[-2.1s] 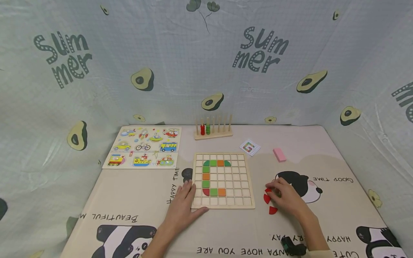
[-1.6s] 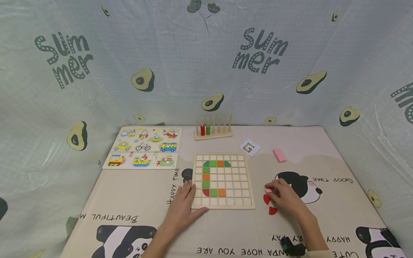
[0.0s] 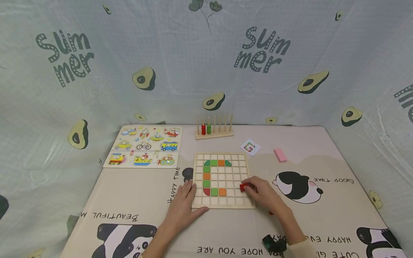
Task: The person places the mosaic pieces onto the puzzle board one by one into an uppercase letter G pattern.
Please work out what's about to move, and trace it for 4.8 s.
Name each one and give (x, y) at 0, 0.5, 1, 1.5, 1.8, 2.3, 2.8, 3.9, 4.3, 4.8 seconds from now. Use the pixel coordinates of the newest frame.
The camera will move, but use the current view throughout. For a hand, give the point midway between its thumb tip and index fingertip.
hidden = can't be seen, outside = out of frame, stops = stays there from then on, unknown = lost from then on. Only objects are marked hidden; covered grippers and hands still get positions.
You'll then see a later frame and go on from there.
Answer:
red quarter-circle mosaic piece: (243, 187) (236, 190) (231, 192) stops
green square mosaic piece: hidden (277, 199) (277, 199) (277, 199) (277, 199) hidden hidden (278, 198) (278, 195) (271, 189)
right hand: (240, 187) (232, 189) (228, 191) (226, 193) (226, 192) (241, 188) (258, 190) (272, 198) (273, 196) (268, 190)

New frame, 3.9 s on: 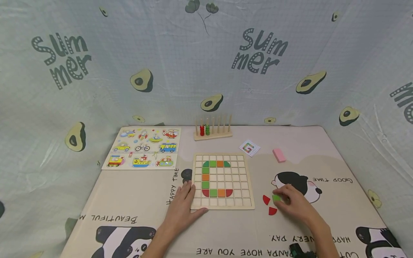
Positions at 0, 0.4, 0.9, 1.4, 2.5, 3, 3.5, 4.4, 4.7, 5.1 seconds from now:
green square mosaic piece: (276, 199) (277, 196) (270, 189) (259, 184) (231, 183) (228, 185) stops
right hand: (271, 198) (272, 197) (266, 191) (256, 185) (229, 183) (226, 184) (227, 182) (239, 181) (245, 184) (253, 189)

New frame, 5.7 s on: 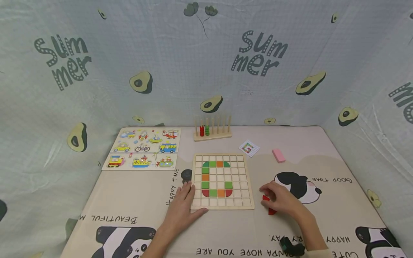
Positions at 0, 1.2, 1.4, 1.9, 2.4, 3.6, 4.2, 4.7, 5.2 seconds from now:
red quarter-circle mosaic piece: (265, 198) (254, 183) (247, 182) (237, 177) (229, 177) stops
right hand: (258, 197) (249, 185) (244, 184) (233, 179) (226, 178) (225, 179) (230, 177) (239, 180) (249, 186)

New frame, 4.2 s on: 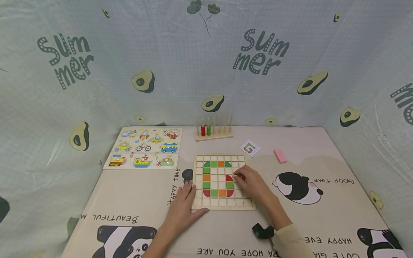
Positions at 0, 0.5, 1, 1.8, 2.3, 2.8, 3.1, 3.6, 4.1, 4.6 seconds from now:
red quarter-circle mosaic piece: (273, 212) (273, 212) (273, 212) (273, 212) (272, 210) (271, 204) (267, 195) (258, 185) (249, 178) (236, 175)
right hand: (231, 177) (240, 180) (250, 187) (265, 202) (267, 209) (266, 205) (261, 198) (253, 188) (244, 181) (231, 177)

